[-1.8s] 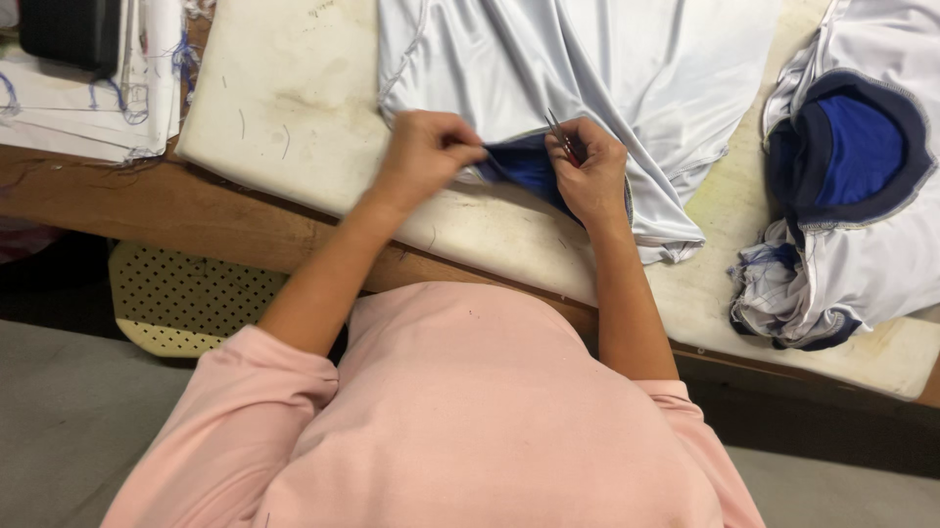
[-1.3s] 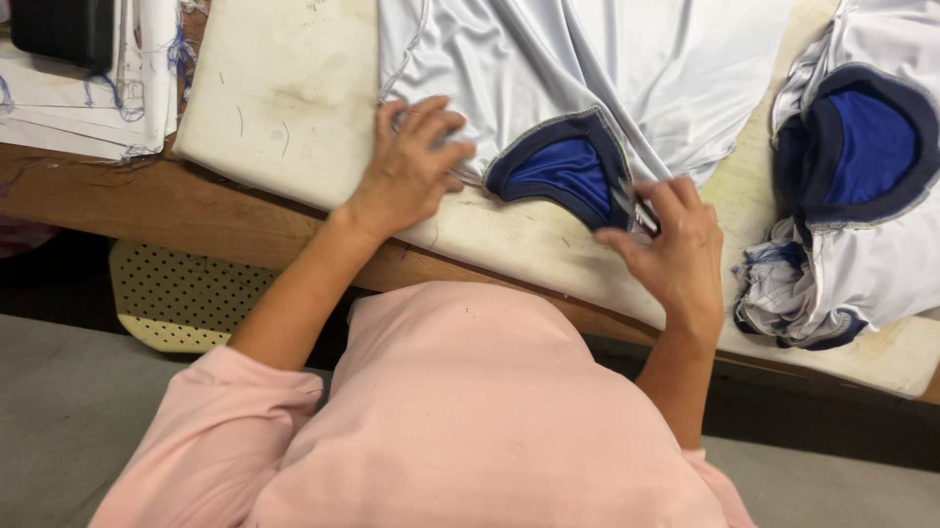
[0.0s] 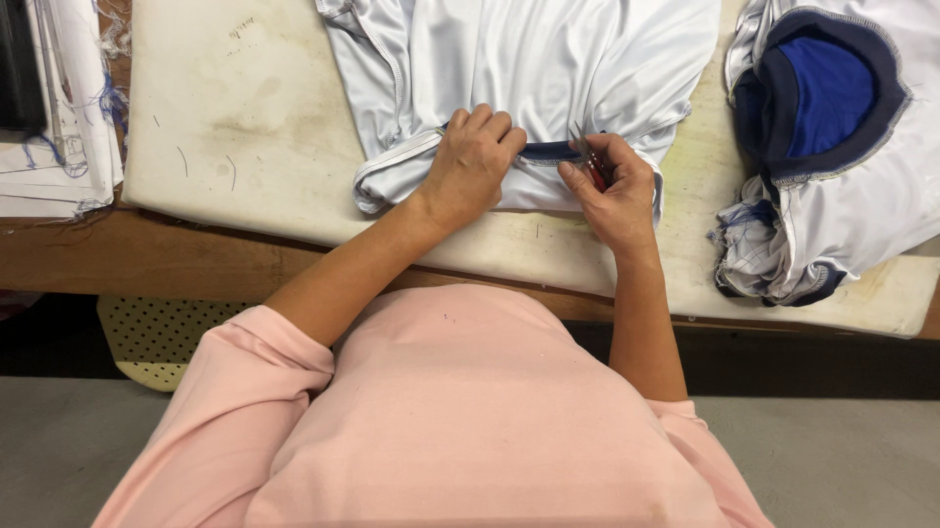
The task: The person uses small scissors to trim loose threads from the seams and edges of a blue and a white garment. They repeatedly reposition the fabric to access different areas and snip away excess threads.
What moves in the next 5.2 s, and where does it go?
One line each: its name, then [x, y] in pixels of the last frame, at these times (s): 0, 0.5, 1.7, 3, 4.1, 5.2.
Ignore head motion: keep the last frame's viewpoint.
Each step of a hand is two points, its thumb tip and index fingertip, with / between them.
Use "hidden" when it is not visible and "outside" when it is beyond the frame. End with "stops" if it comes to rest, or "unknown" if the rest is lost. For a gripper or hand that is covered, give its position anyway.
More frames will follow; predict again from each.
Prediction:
small thread snips: [592, 163] [566, 166] [554, 178] [553, 172] [560, 173] [574, 173]
left hand: [495, 155]/[513, 152] [531, 180]/[541, 159] [533, 169]/[538, 151] [513, 145]/[522, 151] [520, 152]/[527, 153] [514, 189]/[524, 173]
right hand: [560, 164]/[573, 149] [539, 168]/[552, 158] [539, 182]/[559, 185] [538, 176]/[555, 180] [547, 173]/[558, 180] [540, 167]/[551, 172]

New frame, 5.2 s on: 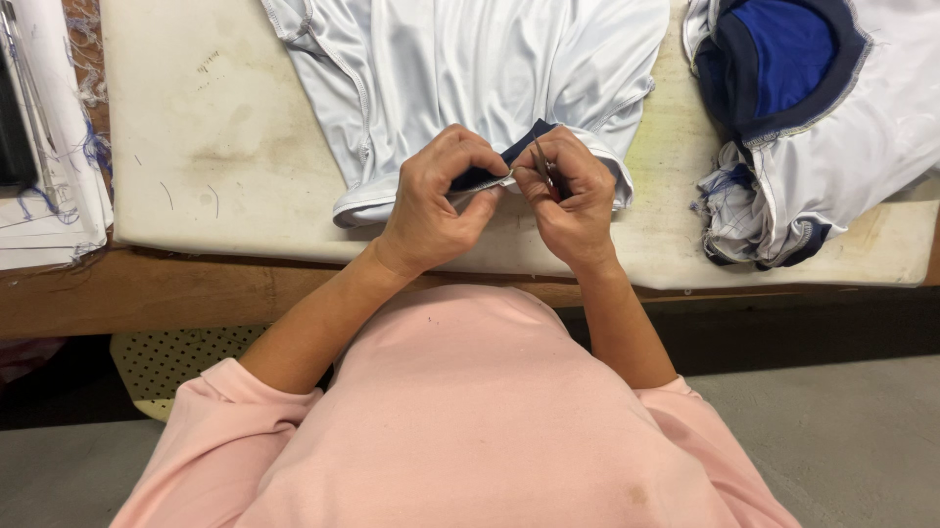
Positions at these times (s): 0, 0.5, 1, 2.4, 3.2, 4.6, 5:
small thread snips: [546, 169] [550, 160] [537, 194] [710, 176] [590, 214] [572, 206] [583, 212]
left hand: [489, 192]/[494, 176] [497, 195]/[508, 164] [499, 187]/[502, 151] [458, 187]/[469, 156] [517, 181]/[527, 158] [516, 193]/[530, 180] [517, 191]/[530, 181]
right hand: [513, 168]/[523, 171] [529, 163]/[529, 165] [521, 190]/[534, 193] [658, 163]/[663, 172] [572, 212]/[580, 200] [564, 200]/[570, 215] [568, 205]/[571, 213]

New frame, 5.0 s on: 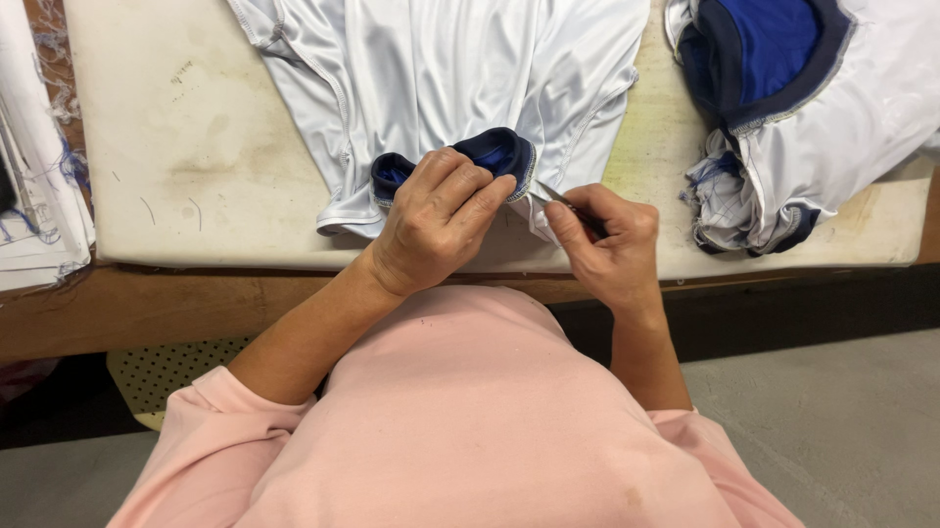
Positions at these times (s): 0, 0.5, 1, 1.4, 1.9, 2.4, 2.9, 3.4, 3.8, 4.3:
white jersey with blue trim: [448, 91] [449, 83] [457, 67] [419, 83] [415, 98] [430, 103] [429, 100] [412, 96] stops
small thread snips: [568, 207] [643, 199] [583, 132] [638, 68] [598, 149] [577, 199] [541, 186] [545, 198] [542, 151] [531, 195]
left hand: [498, 191]/[510, 179] [457, 171]/[470, 149] [499, 176]/[492, 157] [370, 104]/[355, 142] [492, 225]/[509, 214] [468, 215]/[475, 205] [469, 233]/[470, 190] [497, 219]/[490, 152] [480, 243]/[495, 211] [465, 237]/[489, 177]
right hand: [552, 201]/[557, 209] [604, 173]/[602, 183] [574, 144]/[585, 116] [621, 64]/[626, 68] [582, 155]/[582, 145] [555, 221]/[558, 213] [531, 193]/[545, 170] [524, 203]/[525, 176] [518, 174]/[515, 181] [519, 201]/[529, 207]

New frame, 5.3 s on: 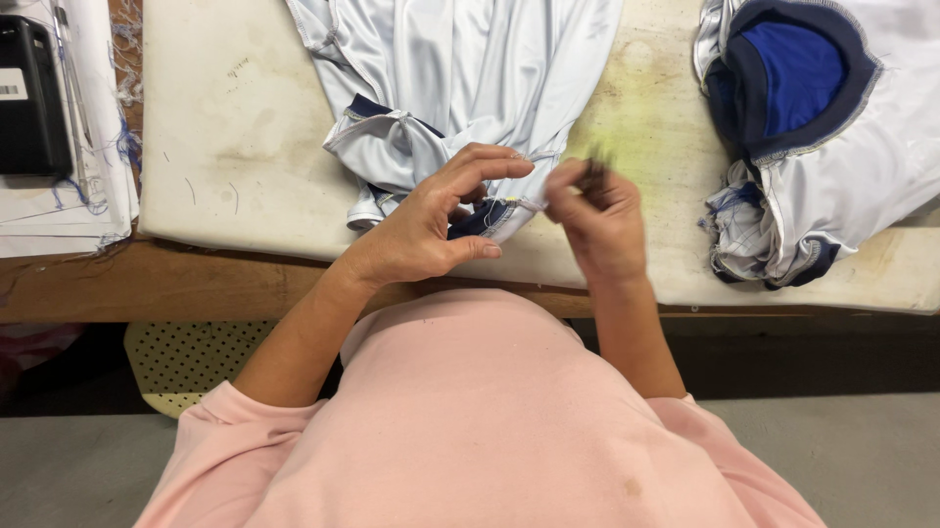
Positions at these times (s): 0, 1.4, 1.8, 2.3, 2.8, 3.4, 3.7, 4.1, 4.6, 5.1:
small thread snips: [593, 176] [541, 202] [534, 199] [544, 196] [573, 175] [546, 203] [544, 199] [556, 201] [547, 197] [548, 193]
left hand: [496, 257]/[529, 173] [507, 205]/[519, 176] [510, 205]/[515, 176] [514, 205]/[514, 181] [521, 207]/[523, 197] [520, 204]/[525, 191] [520, 198]/[526, 187] [522, 202]/[527, 193] [514, 187]/[515, 182] [521, 190]/[523, 184]
right hand: [553, 189]/[558, 192] [544, 211]/[541, 211] [536, 208]/[531, 210] [540, 203]/[534, 203] [535, 185]/[539, 188] [541, 201]/[542, 214] [546, 200]/[541, 213] [528, 190]/[543, 187] [544, 197]/[555, 207] [532, 194]/[551, 201]

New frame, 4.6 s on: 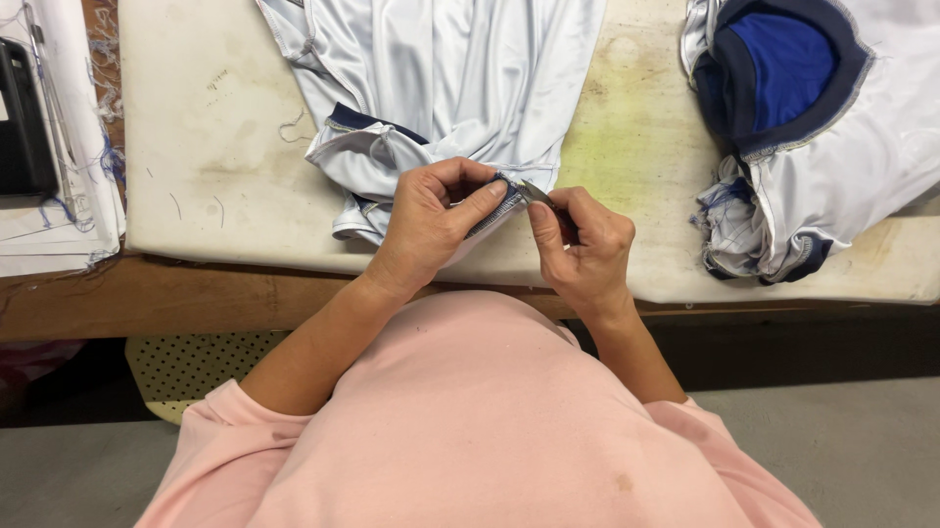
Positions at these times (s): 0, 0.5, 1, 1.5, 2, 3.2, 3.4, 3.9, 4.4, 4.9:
left hand: [502, 188]/[504, 183] [509, 191]/[512, 184] [512, 192]/[517, 185] [513, 191]/[519, 184] [514, 193]/[520, 184] [518, 197]/[524, 188] [521, 196]/[527, 186] [518, 195]/[526, 181] [510, 190]/[514, 177] [509, 190]/[508, 184]

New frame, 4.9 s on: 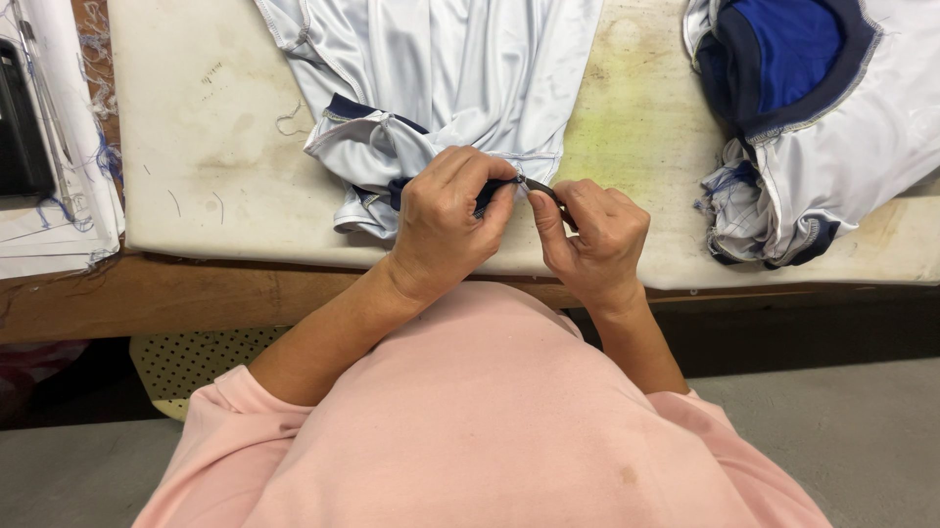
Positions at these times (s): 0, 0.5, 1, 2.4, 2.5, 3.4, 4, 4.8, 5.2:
white jersey with blue trim: [433, 100] [435, 99] [435, 95] [430, 96] [430, 96] [437, 94] [426, 91] [422, 89] [411, 76]
small thread snips: [545, 192] [573, 185] [564, 183] [527, 191] [526, 194] [531, 192] [540, 197] [563, 183] [607, 196]
left hand: [507, 184]/[506, 177] [506, 187]/[504, 184] [503, 182]/[506, 169] [500, 191]/[501, 181] [499, 191]/[500, 182] [503, 190]/[505, 179] [505, 193]/[508, 184] [485, 190]/[489, 181] [451, 207]/[450, 206]
right hand: [532, 189]/[551, 206] [561, 182]/[563, 190] [520, 184]/[531, 163] [512, 190]/[539, 195] [508, 193]/[540, 195] [521, 197]/[548, 193] [529, 197]/[548, 200] [521, 187]/[529, 203] [580, 193]/[570, 207]

